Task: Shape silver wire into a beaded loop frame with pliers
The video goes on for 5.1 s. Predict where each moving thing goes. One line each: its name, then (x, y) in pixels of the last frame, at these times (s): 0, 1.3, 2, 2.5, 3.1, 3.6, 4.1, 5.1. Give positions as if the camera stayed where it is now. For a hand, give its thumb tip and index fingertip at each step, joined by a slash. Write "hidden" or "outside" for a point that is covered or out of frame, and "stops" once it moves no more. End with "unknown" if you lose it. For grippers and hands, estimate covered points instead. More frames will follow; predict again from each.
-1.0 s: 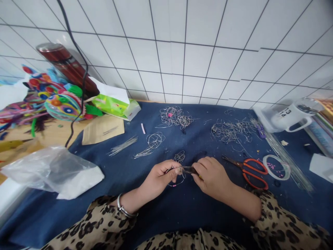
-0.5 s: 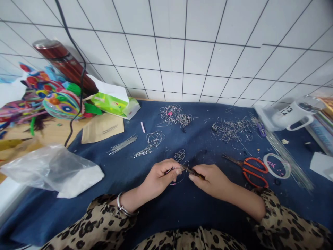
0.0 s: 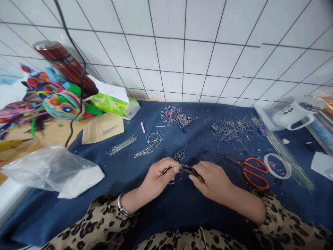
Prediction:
silver wire loop with pink beads: (175, 174) (175, 175) (174, 167) (174, 168) (175, 177) (173, 176) (172, 171) (174, 168)
left hand: (178, 168)/(181, 172) (179, 167)/(179, 173) (174, 166)/(178, 165) (176, 169)/(180, 169) (178, 170)/(179, 176) (177, 169)/(176, 178) (174, 165)/(175, 176) (172, 170)/(176, 174)
right hand: (193, 176)/(195, 174) (193, 174)/(193, 172) (191, 175)/(192, 169) (191, 175)/(193, 177) (191, 177)/(192, 181) (191, 178)/(194, 182) (191, 176)/(191, 174) (188, 181)/(190, 180)

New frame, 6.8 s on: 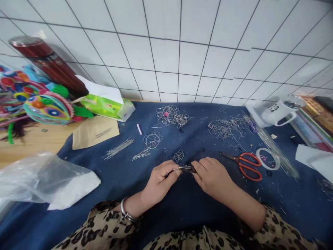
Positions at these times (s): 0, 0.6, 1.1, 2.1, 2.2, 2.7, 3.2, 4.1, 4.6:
silver wire loop with pink beads: (180, 170) (177, 175) (177, 178) (177, 179) (178, 179) (177, 180) (178, 181) stops
right hand: (194, 174)/(193, 165) (196, 172)/(193, 163) (197, 173)/(193, 163) (196, 173)/(194, 170) (197, 173)/(195, 171) (196, 174)/(195, 171) (197, 174)/(195, 168) stops

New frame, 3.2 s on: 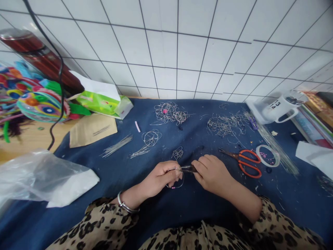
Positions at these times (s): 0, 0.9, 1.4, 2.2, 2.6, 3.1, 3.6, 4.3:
right hand: (196, 172)/(193, 165) (196, 172)/(193, 164) (195, 171)/(193, 164) (194, 176)/(195, 178) stops

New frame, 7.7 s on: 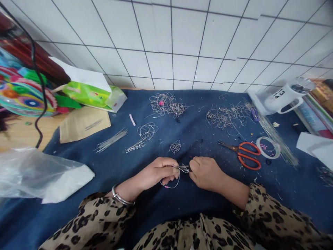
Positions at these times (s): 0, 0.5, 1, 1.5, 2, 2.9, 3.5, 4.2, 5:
yellow-handled pliers: (188, 169) (190, 165) (200, 156) (198, 159) (194, 163) (198, 160) (201, 160) (203, 158) (201, 153)
silver wire loop with pink beads: (171, 178) (173, 173) (175, 170) (179, 173) (182, 172) (185, 170) stops
left hand: (178, 169)/(177, 177) (180, 165)/(180, 172) (181, 165)/(182, 167) (180, 169)/(186, 165) (182, 172)/(189, 166) (181, 166)/(185, 161) (179, 167)/(182, 164) (182, 169)/(185, 167) (181, 170)/(184, 171)
right hand: (191, 170)/(193, 169) (193, 168)/(196, 168) (199, 161)/(205, 165) (196, 164)/(194, 163) (193, 172)/(195, 175) (193, 168)/(194, 171) (196, 162)/(190, 164) (195, 167)/(195, 164) (194, 163)/(192, 161)

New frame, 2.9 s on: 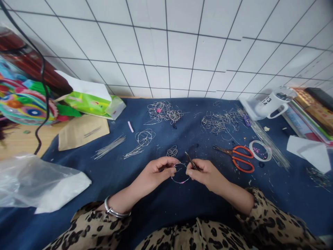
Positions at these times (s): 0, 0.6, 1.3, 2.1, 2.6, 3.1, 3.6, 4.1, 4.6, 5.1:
yellow-handled pliers: (193, 163) (196, 164) (197, 161) (195, 157) (190, 157) (187, 155) (191, 159) (189, 162) stops
silver wire loop with pink beads: (180, 174) (179, 176) (181, 176) (181, 175) (180, 174) (176, 175) (175, 166) (174, 166) (175, 168) (177, 173)
left hand: (177, 169)/(181, 164) (175, 170)/(178, 168) (177, 173)/(181, 171) (177, 174)/(180, 174) (176, 175)/(181, 172) (176, 174)/(175, 177) (168, 161)/(169, 164) (167, 160)/(168, 164) (169, 161)/(169, 165) (176, 170)/(175, 174)
right hand: (188, 171)/(189, 175) (190, 166)/(185, 167) (190, 170)/(190, 167) (188, 166)/(187, 165) (183, 167)/(182, 166) (180, 164)/(179, 162) (185, 169)/(183, 166) (183, 171)/(182, 170) (184, 170)/(184, 170) (184, 171)/(186, 172)

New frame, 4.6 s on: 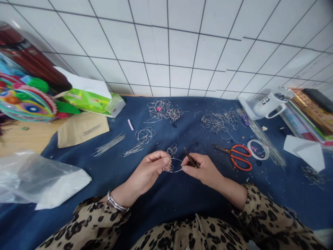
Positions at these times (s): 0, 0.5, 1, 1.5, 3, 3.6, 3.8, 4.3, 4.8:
silver wire loop with pink beads: (175, 165) (177, 170) (177, 168) (177, 172) (178, 172) (182, 176) stops
left hand: (169, 158)/(169, 163) (176, 167)/(175, 172) (174, 162)/(174, 167) (175, 165)/(175, 168) (175, 165)/(175, 169) (177, 168)/(177, 173) (177, 168)/(177, 174) stops

